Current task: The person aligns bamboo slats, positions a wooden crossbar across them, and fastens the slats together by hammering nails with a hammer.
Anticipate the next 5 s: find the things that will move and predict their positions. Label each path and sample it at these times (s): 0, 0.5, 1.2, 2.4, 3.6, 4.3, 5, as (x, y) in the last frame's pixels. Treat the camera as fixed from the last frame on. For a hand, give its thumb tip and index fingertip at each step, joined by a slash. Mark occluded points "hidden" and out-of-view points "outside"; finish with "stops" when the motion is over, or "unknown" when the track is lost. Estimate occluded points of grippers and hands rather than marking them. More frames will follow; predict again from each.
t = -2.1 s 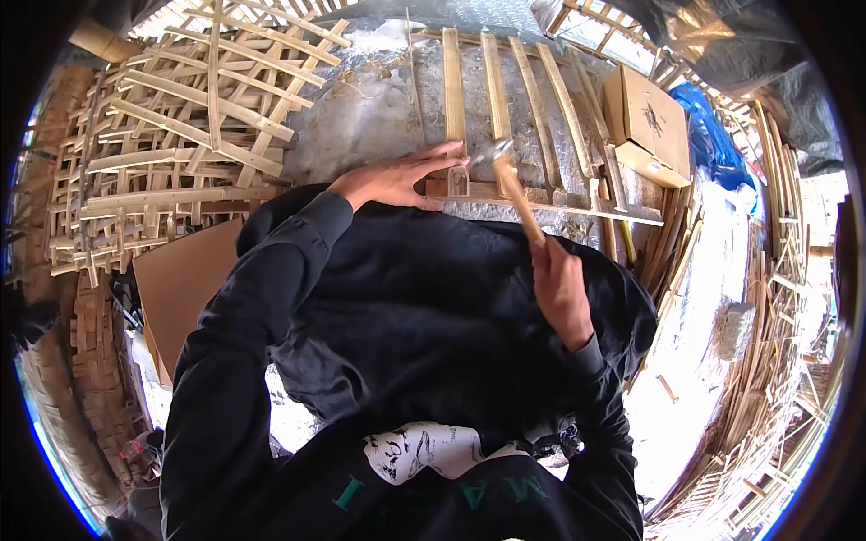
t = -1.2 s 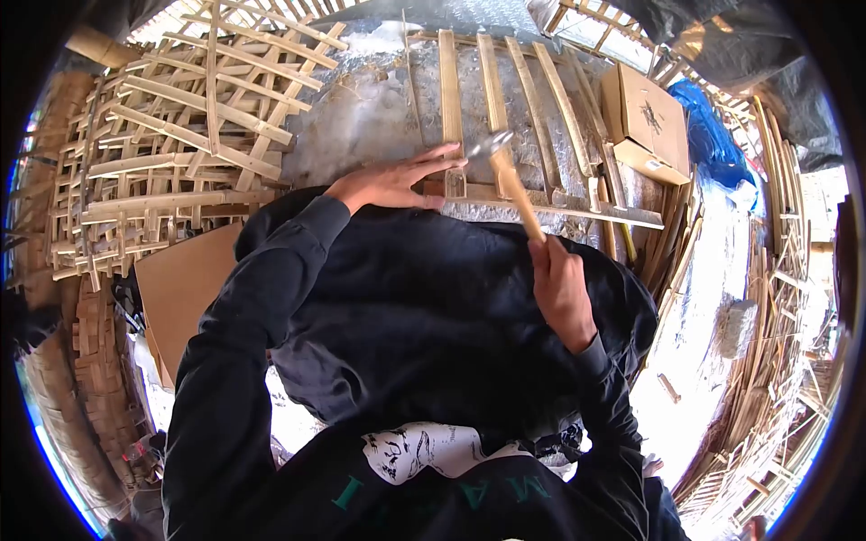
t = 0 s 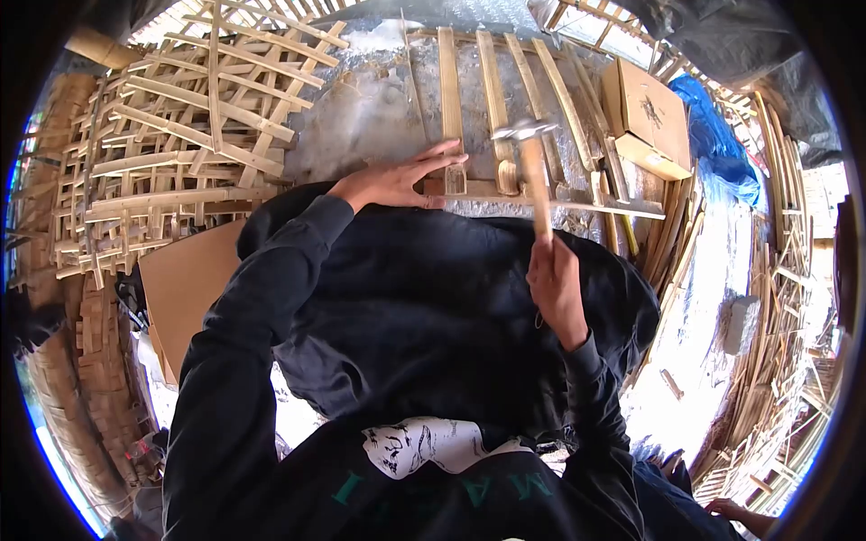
hammer with wooden handle: (537, 187) (513, 183) (505, 188) (527, 173) (537, 179) (502, 214) (542, 179)
left hand: (445, 206)/(466, 158) (442, 204)/(465, 157) (443, 202)/(461, 156) (435, 218)/(466, 161) (412, 204)/(468, 169) (401, 199)/(465, 173) (405, 204)/(468, 177)
right hand: (535, 239)/(534, 259) (532, 231)/(541, 245) (537, 227)/(544, 229) (542, 227)/(551, 235) (536, 243)/(547, 254) (527, 258)/(540, 262) (544, 246)/(552, 252)

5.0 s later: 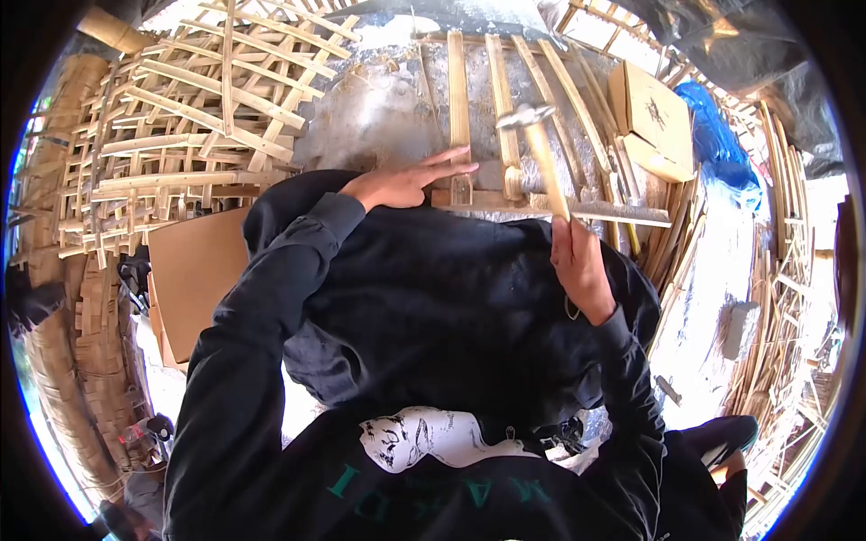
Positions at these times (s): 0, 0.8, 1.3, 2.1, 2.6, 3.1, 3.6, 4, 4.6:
hammer with wooden handle: (547, 170) (518, 197) (544, 189) (575, 170) (576, 168) (535, 171) (528, 169) (529, 166) (542, 170)
bamboo slat frame with crossbar: (507, 133) (509, 135) (509, 131) (513, 121) (513, 113) (514, 110) (514, 100) stops
left hand: (412, 192)/(475, 168) (412, 196)/(474, 173) (432, 187)/(470, 147) (458, 141)/(460, 132) (462, 144)/(458, 133) (456, 202)/(444, 135) (456, 183)/(455, 119) (469, 183)/(466, 124) (465, 165)/(470, 140)
right hand: (547, 236)/(555, 242) (536, 248)/(553, 253) (552, 238)/(559, 257) (551, 208)/(574, 219) (538, 210)/(571, 213) (526, 201)/(561, 208) (528, 201)/(554, 206) (533, 196)/(554, 204) (543, 198)/(561, 203)

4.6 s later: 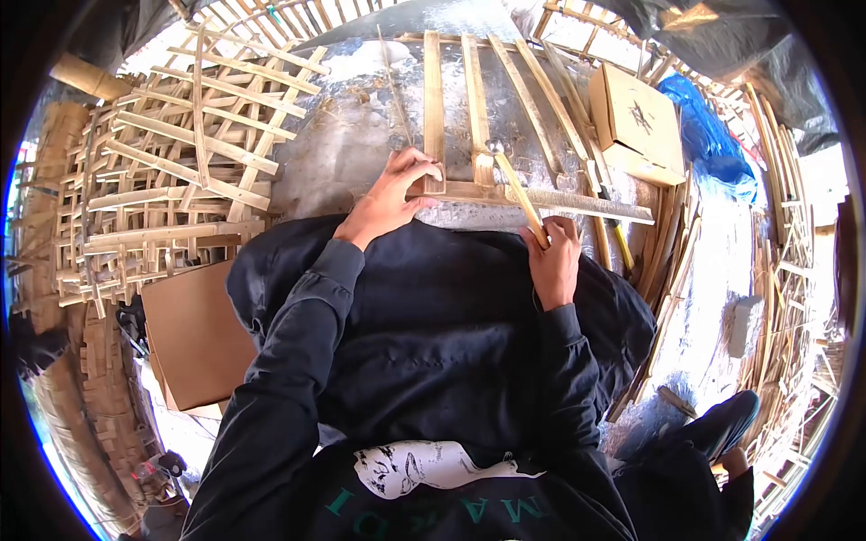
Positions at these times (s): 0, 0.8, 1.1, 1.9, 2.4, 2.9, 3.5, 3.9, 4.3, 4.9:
hammer with wooden handle: (521, 197) (499, 203) (492, 191) (481, 211) (476, 215) (483, 209) (483, 206) (486, 200) (527, 161) (544, 198)
left hand: (438, 203)/(441, 176) (419, 209)/(439, 151) (400, 203)/(423, 146) (412, 212)/(423, 167) (413, 211)/(423, 166) (414, 212)/(427, 166) (414, 211)/(425, 165) (415, 210)/(428, 166) (416, 212)/(427, 165) (435, 207)/(449, 167)
right hand: (523, 228)/(543, 231) (510, 242)/(530, 258) (516, 234)/(527, 246) (499, 252)/(512, 257) (491, 259)/(504, 257) (505, 248)/(516, 249) (513, 240)/(526, 239) (508, 246)/(521, 242) (518, 227)/(533, 231) (545, 240)/(553, 257)

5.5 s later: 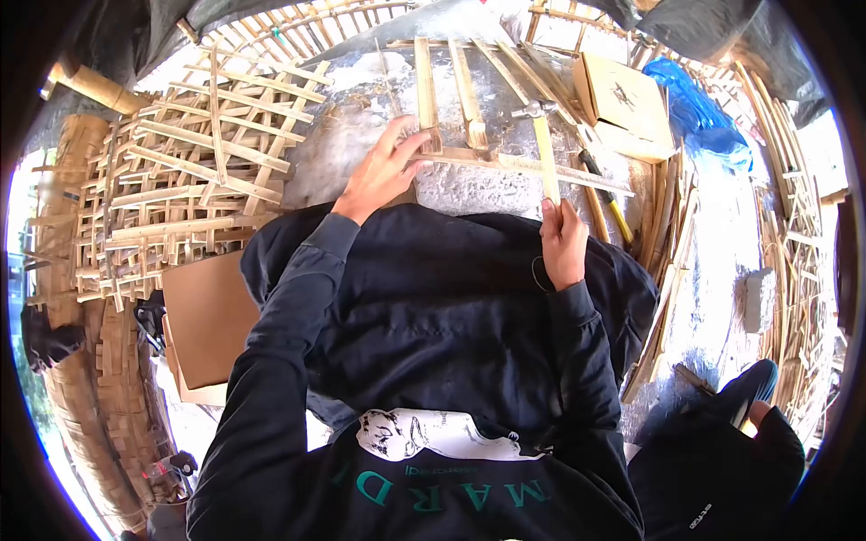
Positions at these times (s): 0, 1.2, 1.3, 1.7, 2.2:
hammer with wooden handle: (548, 160) (578, 224) (583, 217) (583, 213) (568, 207)
left hand: (423, 162)/(429, 138) (411, 150)/(418, 143) (409, 153)/(417, 146) (399, 170)/(413, 154) (418, 129)/(411, 147)
right hand: (546, 202)/(555, 225) (600, 250)/(613, 244) (602, 246)/(614, 240) (601, 229)/(607, 215) (563, 167)/(572, 176)

